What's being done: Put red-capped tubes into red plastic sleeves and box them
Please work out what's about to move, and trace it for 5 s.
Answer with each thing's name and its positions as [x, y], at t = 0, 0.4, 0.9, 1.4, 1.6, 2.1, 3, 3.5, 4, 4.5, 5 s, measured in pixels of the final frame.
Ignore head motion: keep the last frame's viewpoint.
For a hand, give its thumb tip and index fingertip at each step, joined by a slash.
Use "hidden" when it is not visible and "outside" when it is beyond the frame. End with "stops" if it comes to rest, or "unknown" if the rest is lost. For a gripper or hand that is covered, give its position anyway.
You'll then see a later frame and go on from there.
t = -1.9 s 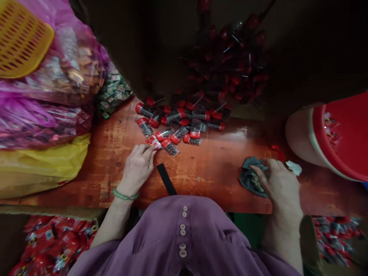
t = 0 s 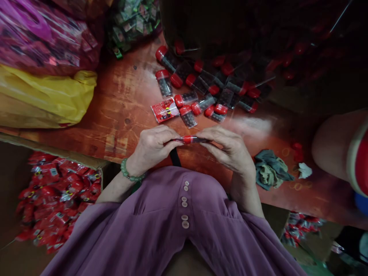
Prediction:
red-capped clear tube: [194, 140] [194, 142] [193, 139] [189, 134] [189, 132] [185, 129] [185, 124] [186, 131] [180, 132] [158, 145] hidden
red printed plastic sleeve: [174, 140] [175, 142] [178, 138] [171, 131] [170, 128] [167, 126] [170, 115] [174, 118] [170, 126] [155, 143] hidden
left hand: [185, 142]/[182, 140] [188, 145]/[187, 141] [190, 139]/[189, 138] [181, 135]/[179, 134] [180, 129]/[179, 132] [178, 124]/[178, 127] [178, 119]/[180, 121] [181, 125]/[182, 121] [180, 129]/[183, 128] [166, 147]/[169, 143] [96, 158]/[89, 138]
right hand: [201, 144]/[193, 138] [198, 146]/[187, 138] [191, 145]/[184, 135] [189, 136]/[183, 126] [187, 137]/[184, 120] [182, 135]/[179, 121] [180, 131]/[184, 118] [185, 139]/[186, 128] [180, 143]/[185, 120] [165, 161]/[168, 148] [187, 126]/[185, 118]

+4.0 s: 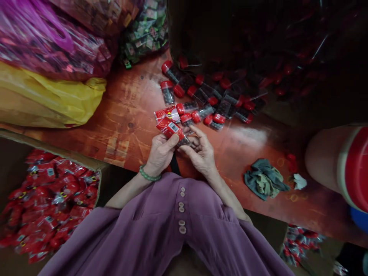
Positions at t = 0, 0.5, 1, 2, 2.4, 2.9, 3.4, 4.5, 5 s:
red-capped clear tube: [181, 137] [159, 149] hidden hidden hidden hidden hidden hidden hidden
red printed plastic sleeve: [172, 131] [156, 146] hidden hidden hidden hidden hidden hidden hidden
red-capped clear tube: [186, 120] [186, 120] [189, 121] [193, 138] [191, 137] [197, 138] [202, 139] [199, 148] [193, 151]
red printed plastic sleeve: hidden hidden hidden hidden [170, 133] [170, 130] [173, 131] [175, 138] [180, 150]
stack of red printed sleeves: [166, 115] [166, 115] [166, 115] [175, 137] [170, 133] [171, 130] [174, 131] [171, 129] [171, 129]
left hand: [182, 134]/[184, 133] [167, 151]/[170, 147] [99, 158]/[94, 139] [173, 145]/[179, 134] [170, 143]/[175, 141] [173, 140]/[177, 139] [170, 135]/[172, 130] [175, 143]/[178, 141] [177, 153]/[181, 152]
right hand: [180, 148]/[186, 127] [165, 165]/[168, 152] [188, 133]/[185, 125] [192, 148]/[191, 139] [188, 139]/[189, 133] [193, 140]/[192, 129] [202, 138]/[201, 130] [200, 146]/[193, 138] [191, 147]/[184, 142]

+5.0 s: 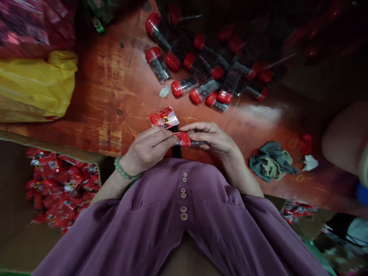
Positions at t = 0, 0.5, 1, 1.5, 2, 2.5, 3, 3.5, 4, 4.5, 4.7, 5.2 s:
red-capped clear tube: [191, 140] [188, 138] [184, 130] [179, 127] [175, 123] [167, 135] hidden hidden hidden hidden hidden hidden
red printed plastic sleeve: [177, 139] [178, 137] [167, 123] [154, 115] [156, 110] [160, 130] hidden hidden hidden hidden hidden hidden
red-capped clear tube: [185, 86] [185, 86] [185, 86] [185, 86] [185, 86] [185, 86] [185, 86] [185, 86] [181, 85] [193, 102] [196, 114] [199, 117]
red printed plastic sleeve: hidden hidden hidden hidden hidden hidden hidden hidden [163, 115] [166, 114] [165, 115] [170, 119]
left hand: [174, 143]/[179, 141] [177, 143]/[182, 138] [166, 140]/[165, 121] [169, 119]/[171, 123] [169, 118]/[171, 117] [169, 145]/[174, 141] [64, 180]/[61, 176] [166, 129]/[173, 118] [170, 127]/[169, 125] [167, 119]/[169, 122] [168, 121]/[172, 120] [172, 124]/[171, 126]
right hand: [189, 135]/[181, 130] [183, 131]/[177, 131] [186, 129]/[179, 120] [182, 133]/[177, 122] [179, 130]/[179, 115] [165, 159]/[180, 143] [174, 126]/[166, 122] [173, 127]/[170, 127] [180, 88]/[174, 84] [198, 93]/[189, 80] [199, 103]/[193, 96] [200, 119]/[198, 105]

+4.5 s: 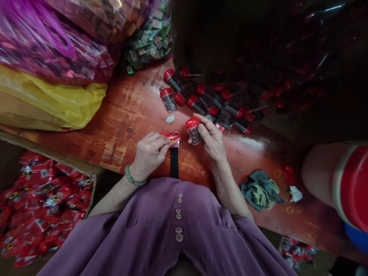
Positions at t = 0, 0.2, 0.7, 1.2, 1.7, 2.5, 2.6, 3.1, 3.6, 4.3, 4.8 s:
red-capped clear tube: [194, 131] [195, 140] [198, 143] [189, 150] [188, 158] [186, 147] [185, 147] [186, 148] [186, 159] [178, 167] [176, 158]
red printed plastic sleeve: [170, 137] [169, 138] [173, 142] [174, 149] [173, 159] [169, 141] [167, 138] [172, 135] [165, 147] [159, 154] [163, 147]
left hand: [171, 141]/[172, 144] [171, 143]/[174, 143] [174, 146]/[173, 148] [180, 152]/[178, 152] [182, 159]/[183, 158] [177, 149]/[177, 148] [177, 144]/[177, 146] [183, 145]/[183, 144] [183, 149]/[180, 145] [170, 163]/[174, 160] [173, 156]/[174, 153]
right hand: [198, 125]/[192, 115] [199, 132]/[194, 126] [199, 145]/[197, 133] [191, 155]/[183, 146] [186, 166]/[176, 152] [181, 151]/[178, 141] [179, 153]/[176, 140] [190, 151]/[183, 136] [183, 162]/[182, 142] [174, 173]/[176, 150] [170, 167]/[173, 147]

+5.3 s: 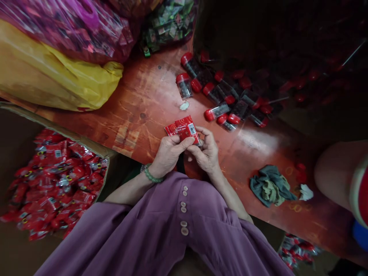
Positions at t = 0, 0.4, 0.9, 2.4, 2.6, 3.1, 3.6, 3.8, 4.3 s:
red-capped clear tube: [190, 136] [168, 147] hidden hidden hidden hidden hidden hidden hidden
red printed plastic sleeve: [186, 131] [168, 147] hidden hidden hidden hidden hidden hidden hidden
red-capped clear tube: [184, 85] [184, 85] [184, 85] [204, 107] [204, 114] [212, 114] [216, 132] [215, 135] [214, 134]
stack of red printed sleeves: [172, 130] [172, 130] [176, 128] [181, 126] [181, 127] [184, 126] [187, 126] [187, 125] [188, 120]
left hand: [195, 137]/[195, 145] [176, 154]/[177, 154] [79, 162]/[24, 149] [184, 132]/[182, 134] [187, 133]/[184, 133] [188, 133]/[183, 135] [183, 128]/[181, 131] [183, 130]/[180, 133] [183, 128]/[183, 129]
right hand: [188, 145]/[190, 129] [172, 168]/[174, 147] [184, 134]/[179, 128] [190, 113]/[198, 90] [194, 121]/[202, 104] [210, 116]/[207, 104] [220, 126]/[214, 119] [216, 132]/[211, 123] [215, 132]/[209, 124]

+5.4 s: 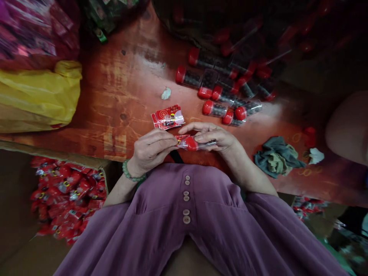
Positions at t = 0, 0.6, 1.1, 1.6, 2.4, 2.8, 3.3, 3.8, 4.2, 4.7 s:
red-capped clear tube: [200, 143] [196, 143] [183, 128] [172, 129] [169, 123] [165, 117] [164, 118] [32, 197] hidden hidden
red printed plastic sleeve: [181, 142] [183, 142] [160, 121] [148, 114] [148, 110] [156, 111] [164, 118] [32, 197] hidden hidden
left hand: [178, 146]/[178, 146] [184, 144]/[194, 142] [156, 131]/[164, 121] [164, 119]/[169, 119] [163, 117]/[171, 118] [162, 114]/[170, 116] [175, 127]/[180, 121] [68, 193]/[63, 199] [169, 133]/[169, 117] [167, 121]/[169, 122]
right hand: [194, 140]/[180, 134] [188, 135]/[182, 131] [174, 132]/[172, 119] [178, 135]/[173, 125] [171, 129]/[173, 117] [170, 127]/[172, 116] [173, 136]/[179, 128] [174, 127]/[174, 114] [175, 126]/[172, 123] [184, 86]/[185, 78]

